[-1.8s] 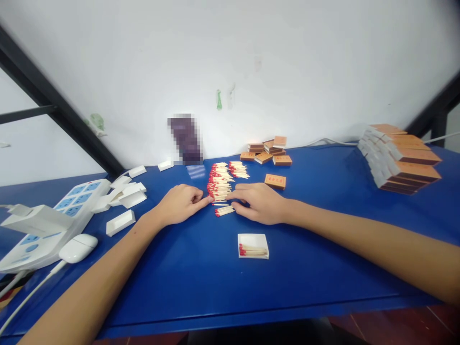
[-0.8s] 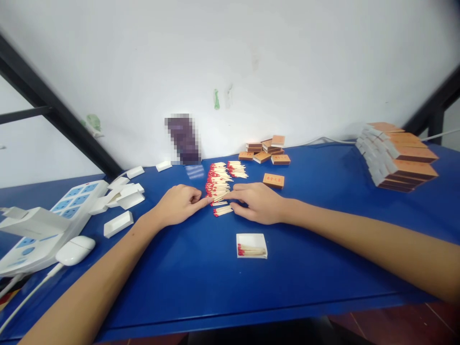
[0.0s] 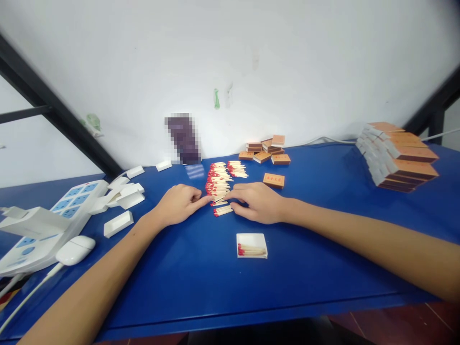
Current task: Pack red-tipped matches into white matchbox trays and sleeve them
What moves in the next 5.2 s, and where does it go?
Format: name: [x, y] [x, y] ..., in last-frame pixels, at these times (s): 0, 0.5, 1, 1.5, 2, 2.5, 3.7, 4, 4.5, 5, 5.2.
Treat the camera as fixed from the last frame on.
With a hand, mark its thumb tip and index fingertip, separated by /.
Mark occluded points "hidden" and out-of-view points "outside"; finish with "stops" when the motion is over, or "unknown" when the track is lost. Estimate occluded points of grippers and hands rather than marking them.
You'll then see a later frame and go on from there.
left hand: [212, 198]/[190, 206] [212, 200]/[190, 205] [213, 201]/[190, 205] [208, 194]/[203, 202] [209, 200]/[213, 199] [209, 203]/[215, 202] [208, 206]/[216, 206] [210, 206]/[215, 208] [211, 205]/[215, 206] [220, 219]/[217, 209] [219, 216]/[216, 210]

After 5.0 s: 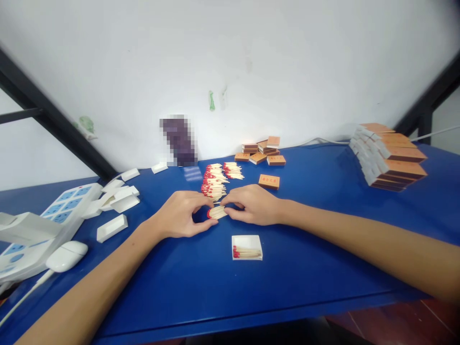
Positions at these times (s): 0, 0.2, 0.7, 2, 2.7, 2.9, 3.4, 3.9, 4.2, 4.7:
small bundle of red-tipped matches: [217, 213] [217, 212] [217, 211] [234, 217] [235, 216] [235, 214] [234, 215] [240, 223] [245, 239] [245, 244]
left hand: [216, 221]/[213, 212] [214, 219]/[211, 212] [212, 214]/[213, 214] [232, 221]/[227, 220] [233, 218]/[226, 218] [233, 218]/[227, 217] [231, 218]/[223, 218] [235, 229]/[226, 231] [238, 245]/[231, 248] [238, 260]/[233, 246]
right hand: [227, 210]/[221, 209] [225, 213]/[222, 210] [226, 217]/[227, 213] [244, 220]/[246, 219] [241, 218]/[245, 220] [242, 216]/[247, 218] [241, 217]/[246, 219] [250, 227]/[255, 230] [254, 250]/[267, 248] [255, 251]/[264, 251]

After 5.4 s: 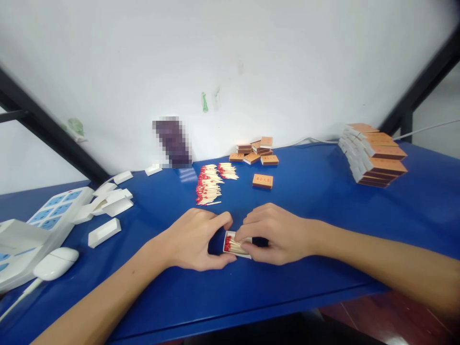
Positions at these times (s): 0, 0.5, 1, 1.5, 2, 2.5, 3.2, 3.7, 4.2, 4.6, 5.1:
left hand: [232, 259]/[224, 235] [234, 259]/[227, 240] [234, 258]/[227, 240] [201, 206]/[205, 205] [200, 208]/[206, 204] [199, 210]/[206, 208] [195, 207]/[199, 206] [197, 208]/[203, 207] [198, 208]/[206, 206] [198, 212]/[209, 208] [201, 215]/[215, 204]
right hand: [245, 249]/[245, 252] [244, 251]/[243, 253] [246, 253]/[241, 255] [245, 220]/[231, 215] [223, 206]/[213, 199] [221, 208]/[218, 207] [220, 210]/[222, 210] [222, 210]/[219, 212] [221, 209]/[218, 210] [224, 209]/[221, 211] [225, 208]/[224, 210]

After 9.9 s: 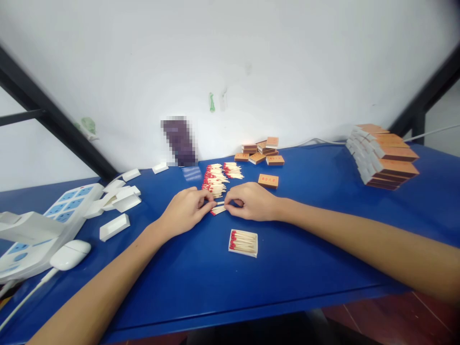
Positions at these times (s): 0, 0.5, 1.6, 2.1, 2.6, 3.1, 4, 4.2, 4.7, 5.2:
small bundle of red-tipped matches: [219, 209] [218, 208] [218, 209] [219, 209] [220, 209] [223, 206] [224, 206] [232, 210] [240, 240] [241, 239]
left hand: [215, 203]/[212, 206] [206, 198]/[209, 198] [205, 202]/[210, 202] [206, 205]/[212, 205] [217, 215]/[214, 211] [218, 210]/[214, 210] [219, 211]/[211, 212] [224, 217]/[217, 220] [236, 245]/[232, 240] [240, 253]/[230, 237]
right hand: [230, 207]/[229, 210] [227, 205]/[222, 207] [228, 203]/[222, 202] [228, 203]/[222, 204] [227, 211]/[224, 209] [225, 208]/[229, 209] [230, 206]/[233, 207] [238, 217]/[242, 216] [247, 251]/[263, 252] [248, 242]/[255, 248]

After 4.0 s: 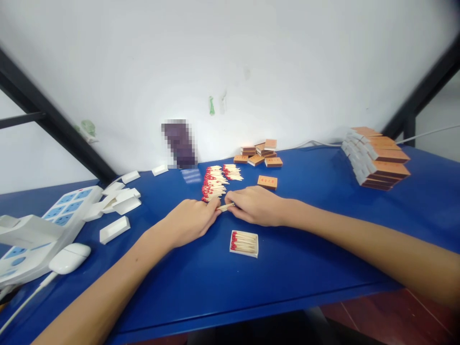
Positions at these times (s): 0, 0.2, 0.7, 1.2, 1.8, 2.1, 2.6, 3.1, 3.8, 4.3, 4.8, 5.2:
small bundle of red-tipped matches: [225, 207] [233, 211] [242, 240] [242, 240] hidden hidden hidden hidden hidden hidden hidden hidden
left hand: [220, 212]/[212, 214] [225, 219]/[218, 221] [237, 245]/[233, 241] [241, 253]/[231, 238] [240, 250]/[232, 232] [239, 249]/[231, 232] [240, 250]/[231, 232] [239, 250]/[233, 231] [209, 203]/[211, 199] [211, 204]/[212, 203] [214, 208]/[214, 210] [196, 198]/[201, 197]
right hand: [231, 208]/[234, 209] [239, 218]/[243, 217] [249, 251]/[264, 252] [249, 243]/[256, 249] [255, 238]/[251, 246] [251, 243]/[250, 252] [246, 237]/[249, 241] [247, 236]/[249, 239] [246, 213]/[240, 213] [246, 209]/[240, 211] [233, 207]/[226, 207] [228, 201]/[221, 202]

